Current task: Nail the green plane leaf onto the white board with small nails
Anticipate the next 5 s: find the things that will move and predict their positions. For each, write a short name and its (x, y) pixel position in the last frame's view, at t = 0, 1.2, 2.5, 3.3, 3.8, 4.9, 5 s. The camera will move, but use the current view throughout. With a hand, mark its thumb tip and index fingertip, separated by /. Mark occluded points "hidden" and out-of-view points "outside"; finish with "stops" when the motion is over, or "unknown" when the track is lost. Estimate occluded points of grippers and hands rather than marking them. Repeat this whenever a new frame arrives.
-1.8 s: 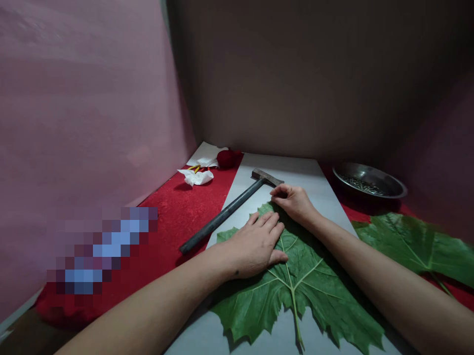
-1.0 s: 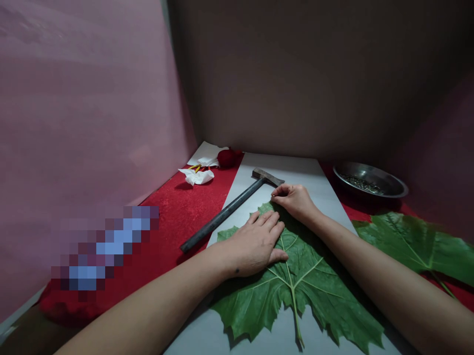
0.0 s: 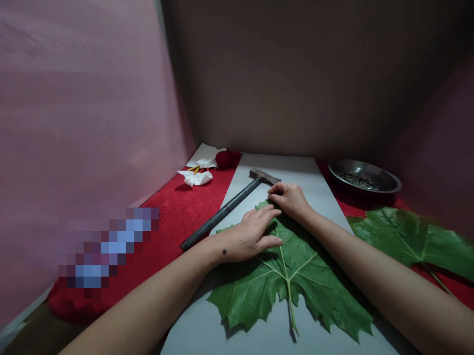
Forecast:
small metal nail: (269, 195) (272, 189) (270, 195) (270, 195) (296, 191) (282, 195) (282, 193)
left hand: (282, 240)/(283, 214) (295, 244)/(291, 218) (326, 347)/(309, 258) unknown
right hand: (270, 195)/(268, 194) (271, 196)/(270, 194) (270, 198)/(270, 197) (271, 196)/(272, 193) (293, 191)/(299, 189) (281, 199)/(285, 195) (281, 195)/(285, 191)

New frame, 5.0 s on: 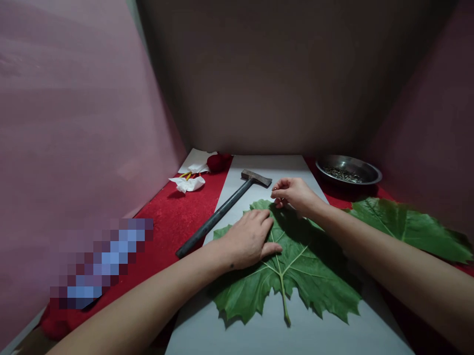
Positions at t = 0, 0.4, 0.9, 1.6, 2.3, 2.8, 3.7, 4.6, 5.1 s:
small metal nail: (272, 193) (266, 193) (264, 192) (278, 177) (270, 191) (265, 192) (263, 194) stops
left hand: (284, 248)/(276, 223) (283, 250)/(276, 223) (283, 251)/(278, 222) (267, 226)/(278, 215) (278, 258)/(278, 223) (278, 259)/(279, 223) unknown
right hand: (272, 195)/(275, 191) (266, 194)/(267, 191) (265, 194)/(265, 193) (277, 179)/(281, 178) (269, 192)/(270, 192) (266, 193)/(265, 194) (264, 195)/(263, 196) stops

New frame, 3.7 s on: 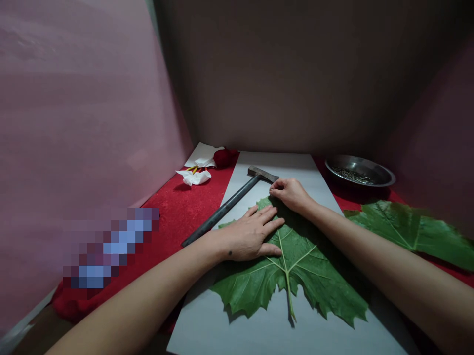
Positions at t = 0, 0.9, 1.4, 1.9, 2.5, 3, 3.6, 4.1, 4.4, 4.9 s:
hammer with dark handle: (228, 204) (228, 204) (232, 201) (231, 205) (230, 211) (232, 211) (233, 209) (236, 219) (233, 208) (236, 213)
right hand: (271, 192)/(269, 194) (271, 192)/(269, 193) (271, 193)/(269, 193) (271, 193)/(268, 194) (270, 193)/(269, 194) (271, 194)/(268, 194) (271, 194)/(268, 194) (271, 194)/(268, 194) (271, 195)/(268, 194) (283, 191)/(275, 181)

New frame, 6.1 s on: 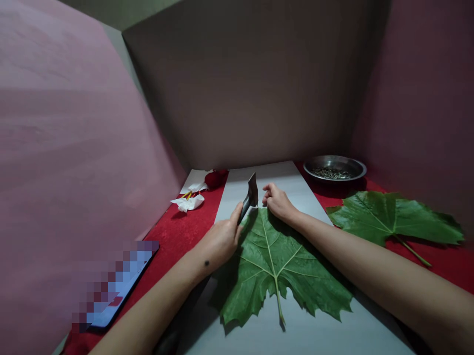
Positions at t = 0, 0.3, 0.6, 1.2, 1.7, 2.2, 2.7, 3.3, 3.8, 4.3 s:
hammer with dark handle: (227, 240) (225, 230) (227, 235) (218, 230) (220, 228) (213, 226) (193, 228) (193, 239) stops
left hand: (241, 225)/(241, 201) (243, 216)/(241, 188) (244, 222)/(243, 197) (239, 217)/(237, 191) (236, 217)/(235, 194) (230, 213)/(225, 191) (207, 217)/(207, 202) (282, 259)/(275, 226) (278, 255)/(266, 222) (261, 245)/(258, 221)
right hand: (270, 199)/(262, 190) (270, 199)/(262, 190) (270, 199)/(262, 190) (270, 200)/(262, 190) (270, 200)/(262, 190) (269, 200)/(262, 190) (269, 200)/(261, 192) (273, 193)/(266, 186) (282, 268)/(275, 233) (280, 263)/(272, 232)

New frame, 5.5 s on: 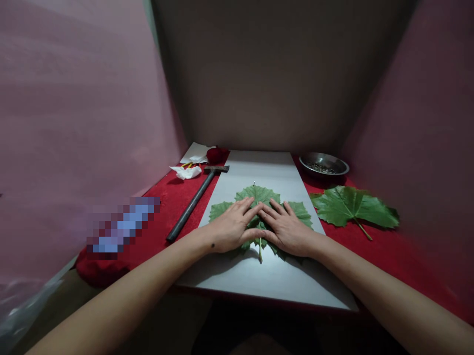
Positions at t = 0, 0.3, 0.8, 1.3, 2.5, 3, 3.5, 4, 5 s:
small metal nail: hidden hidden hidden hidden (323, 154) (319, 157) (280, 182) (268, 175) (302, 187)
left hand: (264, 235)/(262, 205) (274, 228)/(271, 200) (274, 235)/(277, 212) (272, 234)/(279, 215) (270, 234)/(278, 216) (273, 234)/(279, 216) stops
right hand: (258, 233)/(255, 209) (260, 233)/(260, 204) (287, 233)/(281, 209) (302, 214)/(295, 198) (323, 156)/(323, 154) (326, 161)/(320, 158) (279, 184)/(280, 185) (267, 182)/(269, 177) (302, 193)/(302, 189)

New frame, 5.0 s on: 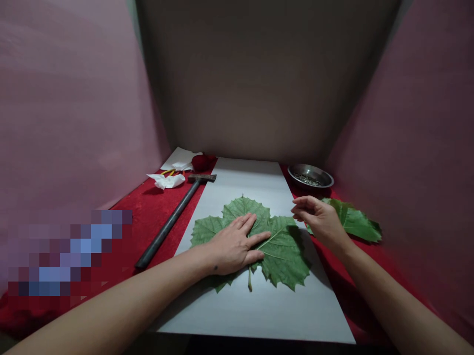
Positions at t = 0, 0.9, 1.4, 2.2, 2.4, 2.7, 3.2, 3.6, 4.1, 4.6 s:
small metal nail: (293, 202) (293, 209) (293, 211) (294, 211) (295, 212) (297, 212) (309, 215) hidden hidden hidden
right hand: (293, 209)/(293, 203) (295, 209)/(293, 209) (296, 209)/(293, 209) (297, 210)/(294, 209) (298, 210)/(296, 207) (301, 211)/(297, 206) (317, 222)/(308, 217) (320, 231)/(309, 227) (305, 231)/(287, 223) (314, 225)/(295, 218)

